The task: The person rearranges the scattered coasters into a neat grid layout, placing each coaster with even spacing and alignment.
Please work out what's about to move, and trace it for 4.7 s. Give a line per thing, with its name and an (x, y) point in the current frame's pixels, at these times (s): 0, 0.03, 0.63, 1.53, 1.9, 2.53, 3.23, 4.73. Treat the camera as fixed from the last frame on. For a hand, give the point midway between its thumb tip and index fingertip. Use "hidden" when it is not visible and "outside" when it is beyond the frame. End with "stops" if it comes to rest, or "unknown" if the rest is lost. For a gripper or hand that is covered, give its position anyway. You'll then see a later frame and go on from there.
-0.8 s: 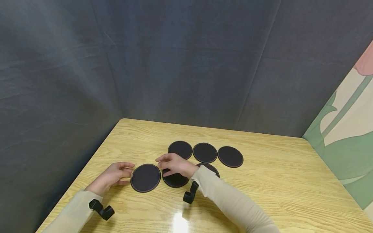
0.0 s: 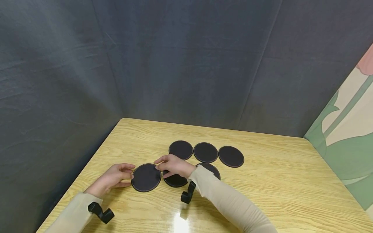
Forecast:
round black coaster: (146, 177) (146, 177) (146, 178) (145, 172) (147, 169) (153, 163) (169, 160) (209, 165)
left hand: (138, 172) (138, 172) (139, 173) (138, 168) (139, 165) (146, 161) (162, 156) (201, 159)
right hand: (159, 166) (158, 166) (157, 166) (161, 162) (163, 161) (170, 156) (188, 153) (227, 163)

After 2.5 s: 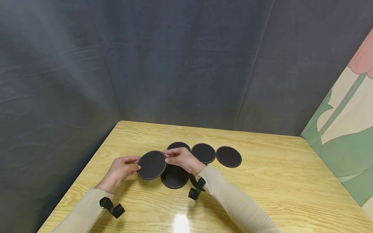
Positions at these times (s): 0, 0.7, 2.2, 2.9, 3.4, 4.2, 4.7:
round black coaster: (152, 164) (168, 161) (207, 165) (218, 168) (224, 172) (230, 176) (232, 178)
left hand: (144, 162) (160, 157) (199, 160) (211, 162) (217, 165) (223, 169) (225, 172)
right hand: (168, 157) (186, 154) (224, 162) (237, 167) (242, 170) (247, 175) (249, 176)

